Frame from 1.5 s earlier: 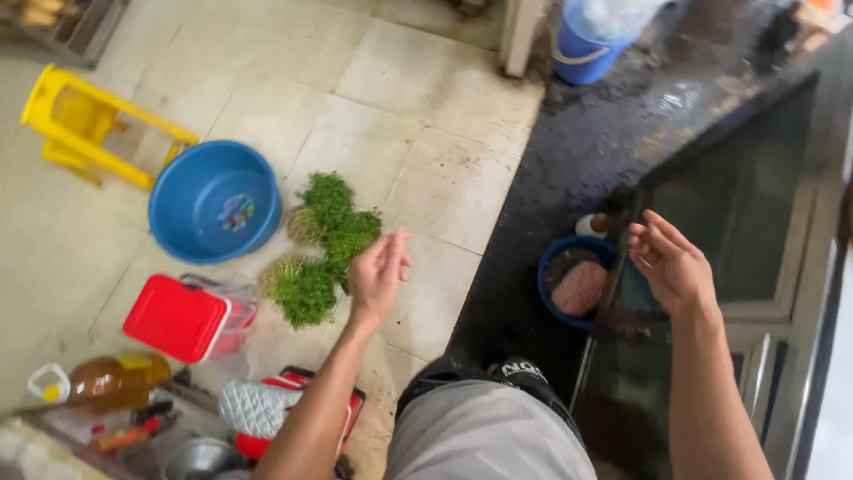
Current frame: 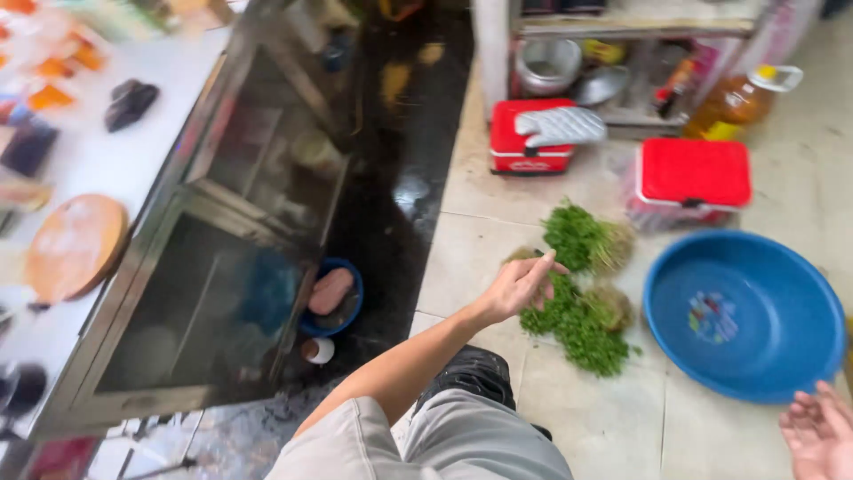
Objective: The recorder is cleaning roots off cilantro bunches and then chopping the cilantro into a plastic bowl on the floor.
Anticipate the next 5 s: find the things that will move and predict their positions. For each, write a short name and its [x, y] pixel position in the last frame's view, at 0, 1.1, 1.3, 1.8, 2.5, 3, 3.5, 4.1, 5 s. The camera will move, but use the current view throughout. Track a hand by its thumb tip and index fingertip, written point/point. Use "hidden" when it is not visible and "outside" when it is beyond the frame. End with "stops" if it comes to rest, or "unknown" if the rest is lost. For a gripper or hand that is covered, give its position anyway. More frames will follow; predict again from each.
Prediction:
left hand: [550, 257]/[564, 272] [464, 244]/[471, 246] [507, 234]/[510, 236] [809, 295]/[788, 291] outside outside outside outside outside
right hand: [822, 399]/[816, 390] [726, 308]/[720, 299] outside/[848, 367] outside outside outside outside outside outside

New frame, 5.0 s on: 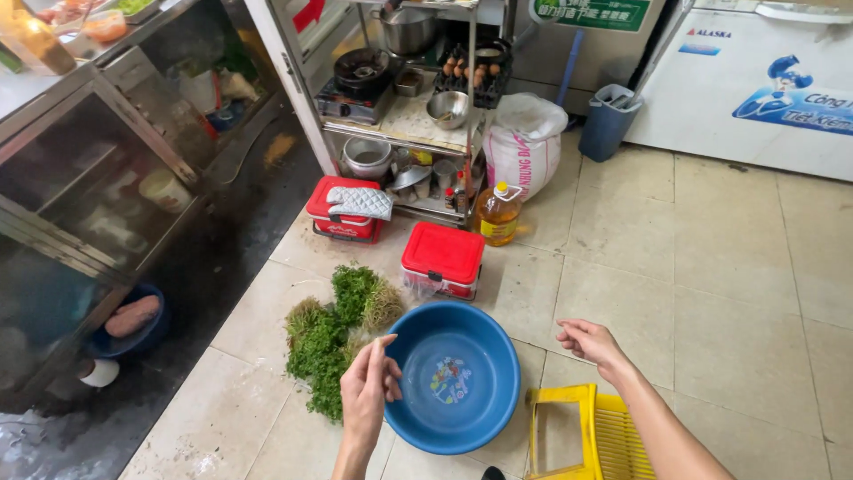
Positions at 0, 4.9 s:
right hand: [567, 328]/[558, 326] [362, 308]/[371, 306]

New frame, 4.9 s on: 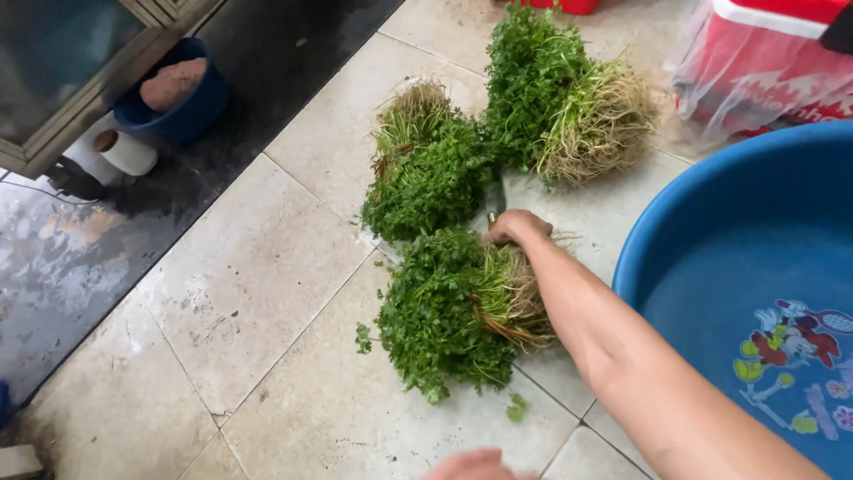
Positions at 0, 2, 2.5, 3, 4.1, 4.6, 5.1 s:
cilantro bunch with roots: [467, 307] [467, 307] [503, 328] [490, 320] [499, 308] stops
brown plant-fibre tie: [493, 324] [538, 318] [518, 279] [515, 284] [512, 259] [516, 254] [518, 272]
left hand: outside/[580, 449] [523, 319]/[524, 310] [514, 294]/[502, 287] [506, 296]/[513, 285] [517, 252]/[512, 241] [513, 275]/[522, 246] [521, 272]/[502, 271]

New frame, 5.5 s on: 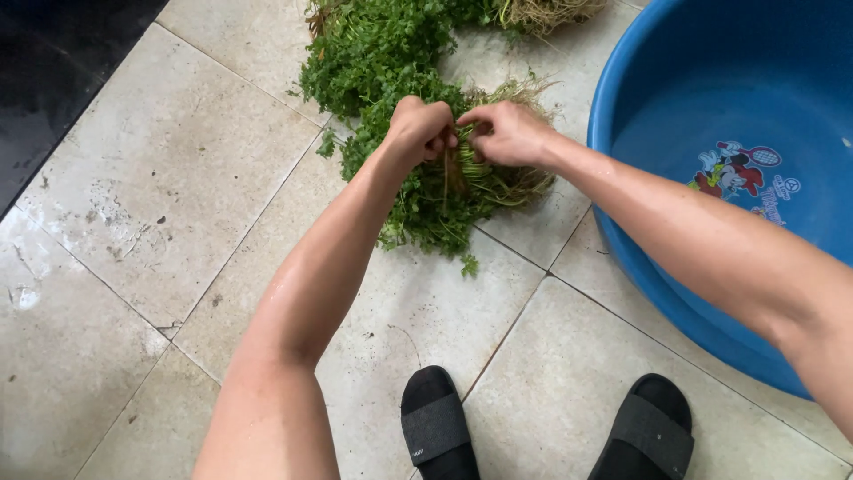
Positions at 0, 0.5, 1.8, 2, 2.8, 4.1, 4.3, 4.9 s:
brown plant-fibre tie: [450, 144] [454, 131] [487, 231] [487, 235] [431, 118] [256, 251] [258, 229] [266, 211]
left hand: [444, 123]/[448, 132] [420, 69]/[428, 72] [431, 101]/[448, 56] [462, 183]/[496, 173] outside [271, 290]/[248, 278] [287, 268]/[234, 265] [472, 198]/[459, 117]
right hand: [473, 138]/[460, 117] [450, 159]/[460, 152] [566, 305]/[564, 305] [531, 285]/[508, 282] [572, 105]/[541, 86] [508, 203]/[496, 188] [509, 204]/[499, 187] [526, 207]/[519, 197]

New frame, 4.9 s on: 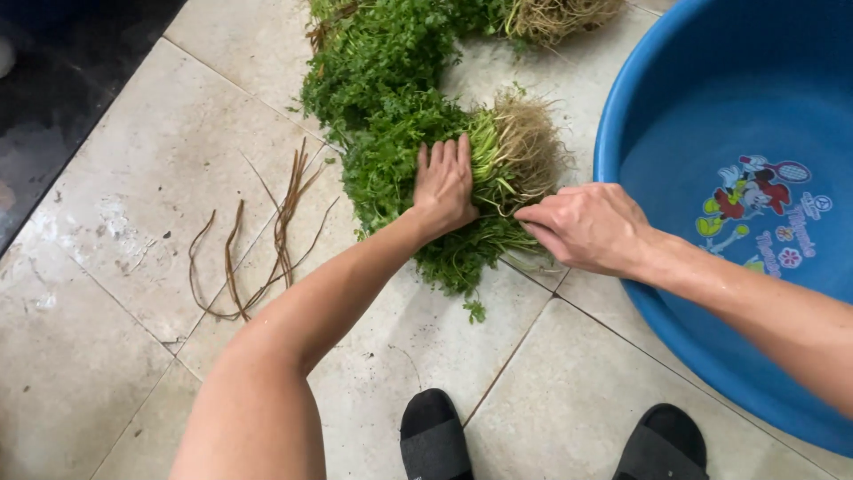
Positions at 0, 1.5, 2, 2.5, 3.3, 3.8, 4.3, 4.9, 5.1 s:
cilantro bunch with roots: [456, 180] [426, 166] [420, 165] [431, 168] [426, 169] [426, 163] [414, 153] [416, 152] [411, 146]
left hand: [476, 214]/[462, 133] [413, 166]/[414, 140] [417, 174]/[420, 148] [416, 165]/[415, 154] [416, 151]/[392, 147] [410, 148]/[368, 144] [419, 158]/[409, 141] [433, 171]/[425, 140] [429, 166]/[425, 134]
right hand: [528, 229]/[521, 217] [449, 172]/[479, 138] [424, 181]/[441, 144] [487, 175]/[501, 172] [467, 170]/[468, 168] [515, 195]/[505, 178] [440, 147]/[434, 148] [447, 134]/[451, 111] [446, 131]/[452, 104]

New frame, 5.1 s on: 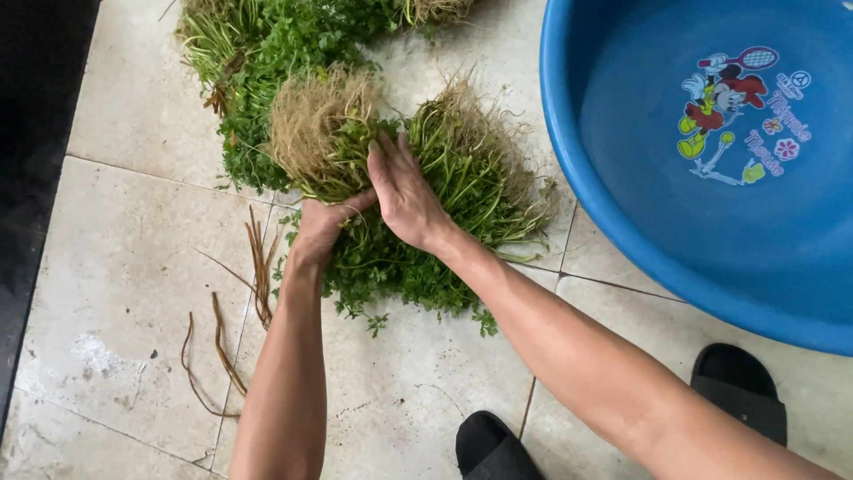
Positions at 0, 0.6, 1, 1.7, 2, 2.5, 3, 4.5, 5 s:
cilantro bunch with roots: [353, 180] [305, 181] [184, 218] [207, 259] [242, 247] [253, 251] [258, 247] [302, 236] [276, 300]
left hand: [376, 200]/[360, 166] [302, 194]/[303, 173] [137, 237]/[162, 181] [126, 299]/[175, 212] [204, 277]/[263, 192] [234, 266]/[282, 188] [236, 267]/[295, 188] [317, 232]/[298, 197] [331, 317]/[219, 268]
right hand: [376, 163]/[375, 127] [413, 167]/[414, 133] [408, 168]/[417, 140] [250, 240]/[266, 191] [269, 181]/[282, 158] [237, 214]/[248, 172] [357, 187]/[377, 188] [254, 305]/[302, 99] [246, 286]/[243, 250]

